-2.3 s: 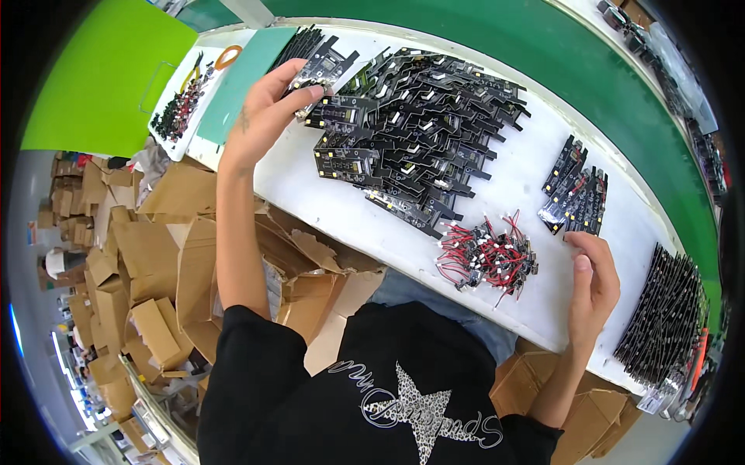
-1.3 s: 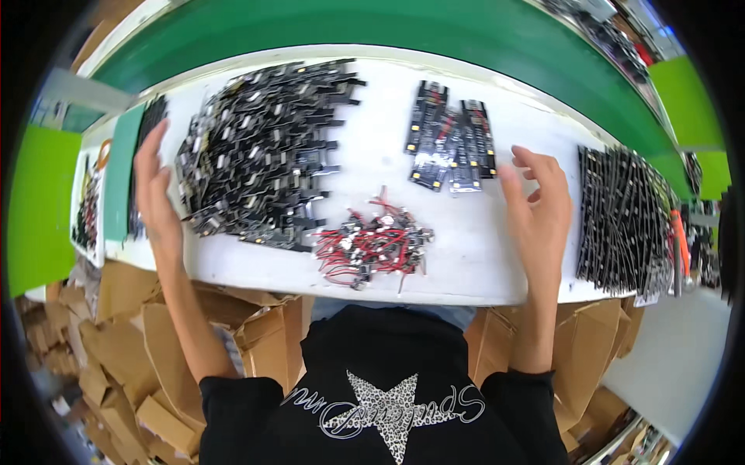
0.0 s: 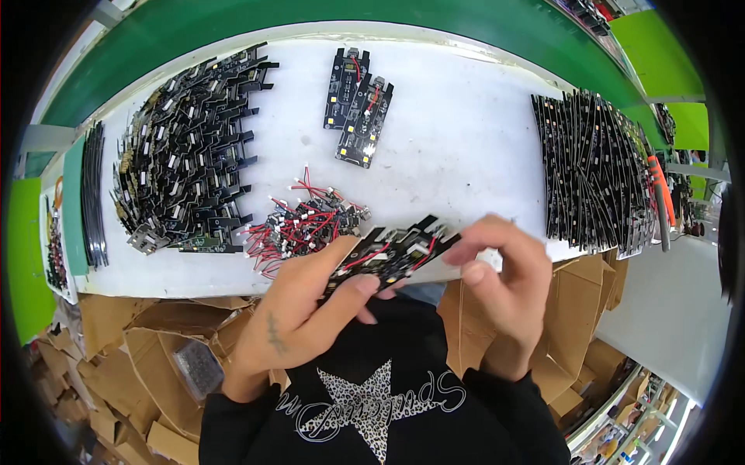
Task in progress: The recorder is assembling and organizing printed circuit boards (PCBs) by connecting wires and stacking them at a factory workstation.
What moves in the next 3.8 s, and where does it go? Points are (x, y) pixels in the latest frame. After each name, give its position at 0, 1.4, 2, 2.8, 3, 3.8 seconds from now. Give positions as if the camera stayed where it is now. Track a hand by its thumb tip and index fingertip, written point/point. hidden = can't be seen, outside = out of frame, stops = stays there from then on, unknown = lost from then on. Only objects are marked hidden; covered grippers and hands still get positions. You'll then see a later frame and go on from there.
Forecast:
small bunch of black circuit boards: (390, 256) (316, 280) (340, 301) (304, 327) (235, 298) (133, 113)
short red connector wire: (426, 252) (380, 237) hidden hidden hidden hidden
short red connector wire: (367, 257) (296, 264) (340, 283) (370, 198) hidden hidden
left hand: (371, 280)/(386, 255) (307, 318)/(310, 258) (334, 328)/(345, 286) (297, 360)/(313, 313) (191, 320)/(203, 270) (107, 110)/(124, 89)
right hand: (445, 272)/(450, 251) (400, 224)/(393, 209) (377, 284)/(375, 272) (387, 229)/(377, 210) (387, 211)/(371, 173) (439, 185)/(428, 165)

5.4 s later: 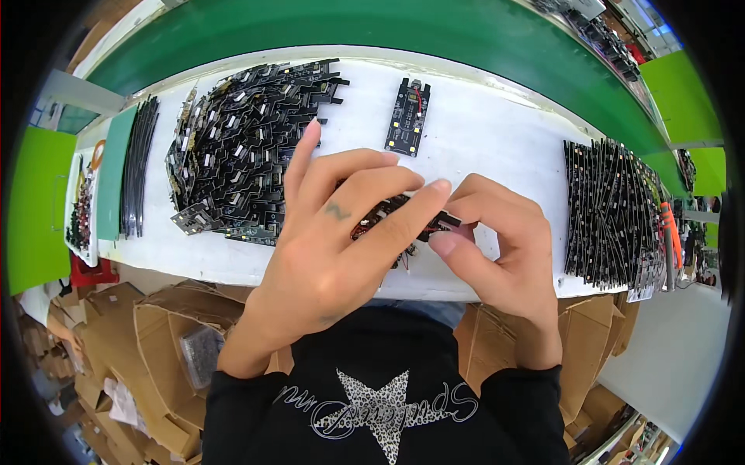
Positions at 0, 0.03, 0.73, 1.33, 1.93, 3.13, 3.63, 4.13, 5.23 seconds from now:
black circuit board: (402, 217) (402, 219) (332, 210) (136, 70) hidden hidden hidden hidden hidden
black circuit board: (407, 116) (407, 116) (407, 116) (407, 116) (407, 116) (418, 149) (385, 229) (392, 251) (132, 136)
short red connector wire: (428, 227) (428, 229) (439, 191) hidden hidden hidden hidden hidden hidden
short red connector wire: (418, 100) (418, 100) (418, 100) (418, 100) (418, 100) (440, 151) (410, 237) hidden hidden
left hand: (375, 225)/(429, 182) (376, 230)/(431, 190) (317, 235)/(336, 166) (143, 80)/(151, 35) (208, 59)/(230, 65) (269, 176)/(233, 90) (359, 234)/(409, 192) (367, 265)/(420, 229) (156, 140)/(137, 88)
right hand: (437, 239)/(449, 228) (437, 240)/(448, 231) (452, 215)/(445, 202) (434, 225)/(432, 215) (436, 224)/(433, 219) (460, 141)/(468, 133) (422, 252)/(427, 232) (422, 274)/(433, 267) (438, 225)/(436, 196)

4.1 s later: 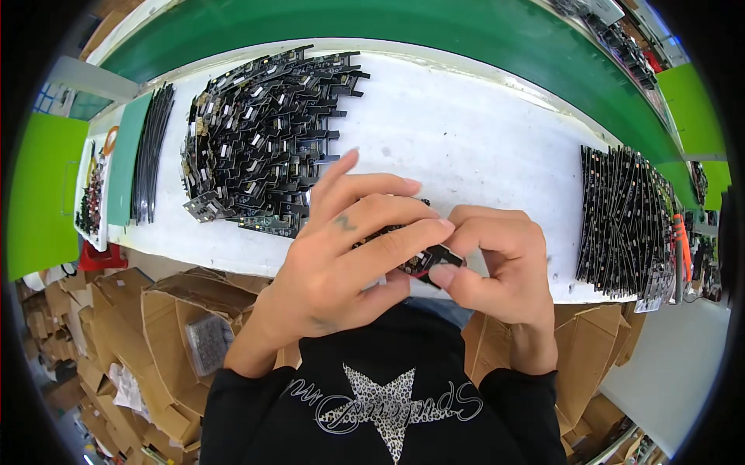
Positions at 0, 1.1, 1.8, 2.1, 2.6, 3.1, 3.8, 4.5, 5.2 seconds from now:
black circuit board: (407, 246) (147, 120) hidden hidden hidden hidden hidden hidden hidden
bunch of red connector wires: (374, 234) (374, 234) (374, 234) (374, 234) (374, 234) (374, 234) (374, 234) (365, 232) (359, 240)
left hand: (381, 260)/(437, 225) (171, 125)/(153, 73) (243, 58)/(247, 62) (190, 57)/(214, 54) (121, 273)/(135, 261) (311, 283)/(308, 291) (317, 310)/(312, 301) (324, 297)/(330, 274) (305, 297)/(314, 271)
right hand: (437, 272)/(448, 264) (454, 222)/(453, 193) (483, 202)/(474, 179) (488, 197)/(480, 176) (493, 193)/(485, 173) (503, 185)/(495, 168) (483, 201)/(472, 186) (360, 291)/(365, 198) (350, 267)/(345, 225)

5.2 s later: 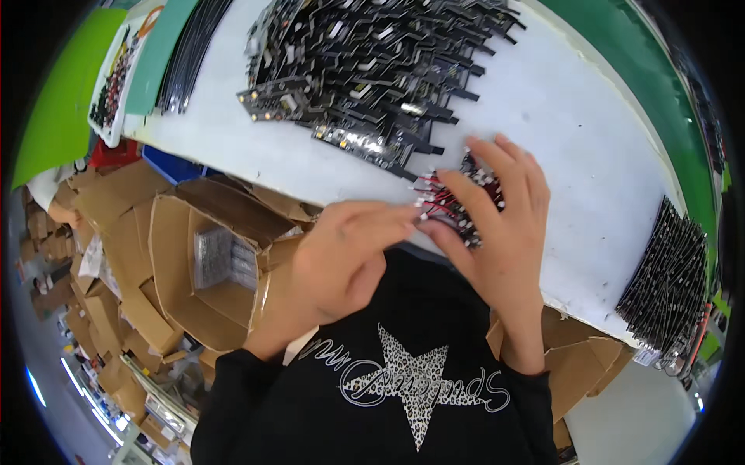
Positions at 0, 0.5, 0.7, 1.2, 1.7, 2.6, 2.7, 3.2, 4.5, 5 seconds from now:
bunch of red connector wires: (461, 200) (472, 193) (471, 200) (473, 216) (510, 208) (617, 241) (616, 244) (615, 238) (562, 215) (534, 198)
left hand: (370, 243)/(402, 221) (278, 228)/(283, 216) (261, 240)/(264, 226) (251, 240)/(249, 228) (275, 222)/(275, 209) (505, 262)/(530, 248) (503, 260)/(525, 248) (537, 217)/(565, 201) (528, 250)/(578, 191) (516, 218)/(534, 136)
right hand: (434, 225)/(450, 177) (443, 205)/(464, 168) (446, 198)/(465, 182) (455, 197)/(474, 194) (488, 193)/(506, 189) (665, 222)/(654, 223) (664, 223)/(651, 223) (653, 211)/(631, 211) (545, 269)/(609, 193) (489, 230)/(543, 149)

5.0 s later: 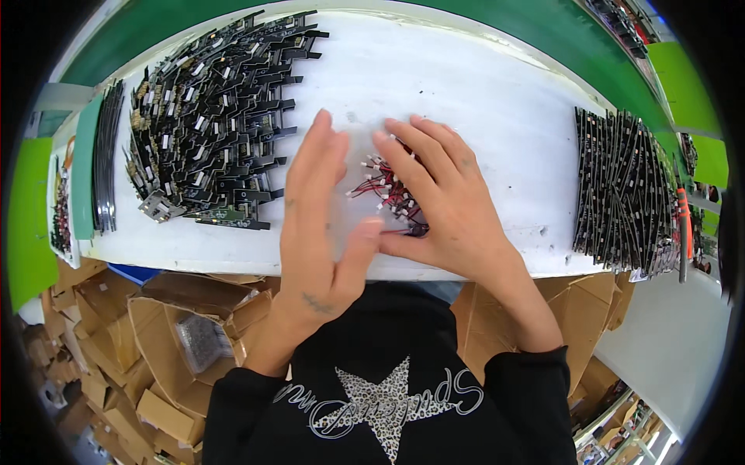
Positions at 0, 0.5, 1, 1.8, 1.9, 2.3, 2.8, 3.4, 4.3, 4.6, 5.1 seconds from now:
bunch of red connector wires: (396, 188) (398, 212) (428, 178) (309, 347) (295, 334) (288, 196) hidden hidden hidden hidden hidden
left hand: (371, 219)/(344, 137) (324, 237)/(296, 160) (305, 293)/(285, 224) (221, 310)/(225, 286) (207, 315)/(209, 295) (222, 321)/(205, 315) (131, 328)/(114, 308) (59, 371)/(36, 343) outside (172, 456)/(143, 429) (206, 322)/(198, 271)
right hand: (380, 235)/(382, 137) (380, 227)/(378, 203) (399, 186)/(396, 175) (299, 348)/(298, 337) (279, 325)/(282, 322) (282, 167)/(277, 173) (298, 104)/(296, 108) (319, 132)/(316, 133) (419, 0)/(404, 2) (455, 81)/(443, 79) (294, 232)/(293, 219)

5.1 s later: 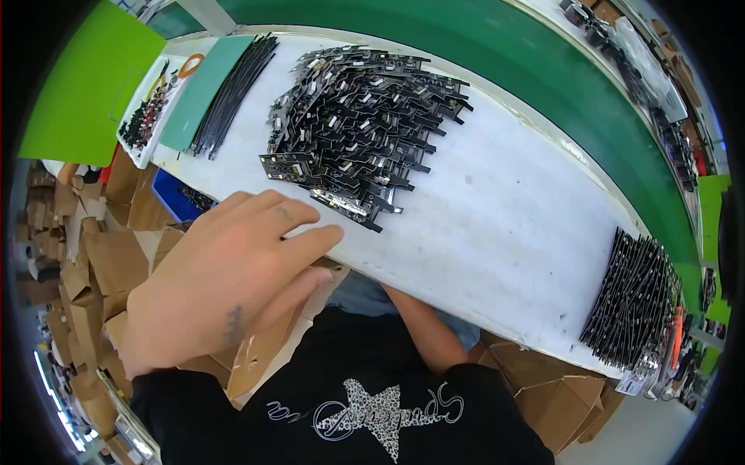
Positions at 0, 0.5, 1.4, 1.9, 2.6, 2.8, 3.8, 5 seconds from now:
large stack of black circuit boards: (363, 128) (363, 128) (375, 124) (368, 124) (370, 128) (364, 130) (384, 79) (624, 422)
left hand: (307, 281)/(325, 237) (333, 250)/(307, 223) (376, 187)/(300, 111) (385, 211)/(327, 104) (367, 219)/(341, 104) (366, 208)/(337, 100) (365, 129)/(371, 29) (627, 386)/(667, 422)
right hand: (354, 248)/(357, 237) (413, 392)/(397, 365) (311, 55)/(356, 43) (314, 73)/(366, 62) (316, 88)/(347, 70) (306, 84)/(332, 82) outside/(360, 6) unknown

